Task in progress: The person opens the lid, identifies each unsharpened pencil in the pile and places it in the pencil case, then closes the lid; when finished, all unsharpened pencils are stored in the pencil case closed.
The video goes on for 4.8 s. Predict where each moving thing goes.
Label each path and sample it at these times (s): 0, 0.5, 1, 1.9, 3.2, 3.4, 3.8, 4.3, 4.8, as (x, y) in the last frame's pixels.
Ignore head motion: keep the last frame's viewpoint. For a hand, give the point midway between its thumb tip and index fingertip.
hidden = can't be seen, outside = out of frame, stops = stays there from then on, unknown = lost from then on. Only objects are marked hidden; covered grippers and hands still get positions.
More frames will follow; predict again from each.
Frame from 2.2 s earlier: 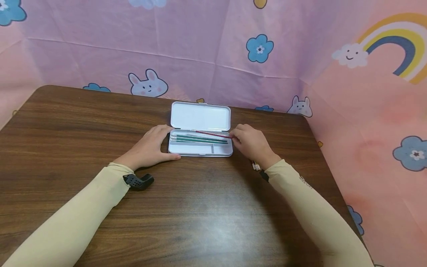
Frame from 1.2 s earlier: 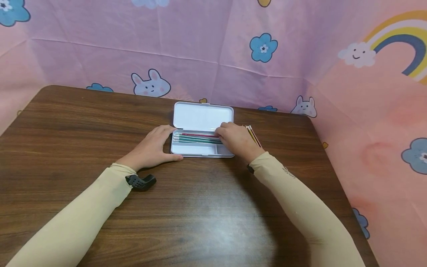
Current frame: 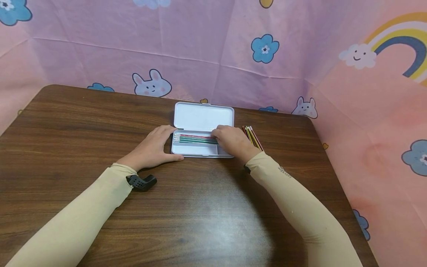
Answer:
red pencil: (260, 145) (260, 145) (260, 145) (260, 145) (265, 147) (265, 145) (262, 133) (230, 125) (208, 132)
right hand: (207, 137) (222, 139) (256, 147) (261, 157) (267, 160) (268, 159) (267, 148) (242, 135) (220, 136)

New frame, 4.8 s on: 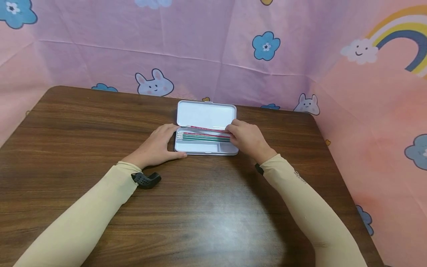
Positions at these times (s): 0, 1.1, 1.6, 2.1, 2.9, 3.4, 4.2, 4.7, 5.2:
yellow striped pencil: (264, 146) (264, 146) (264, 146) (264, 146) (271, 147) (269, 146) (266, 138) (220, 126) (205, 139)
right hand: (223, 134) (214, 134) (222, 134) (258, 141) (263, 152) (263, 153) (267, 151) (230, 137) (210, 139)

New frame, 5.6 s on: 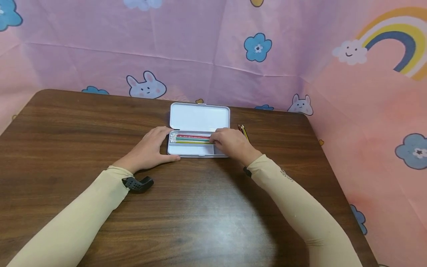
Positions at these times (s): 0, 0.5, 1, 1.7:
left hand: (170, 143) (170, 143) (165, 132) (164, 129)
right hand: (206, 142) (229, 130) (230, 132) (222, 135)

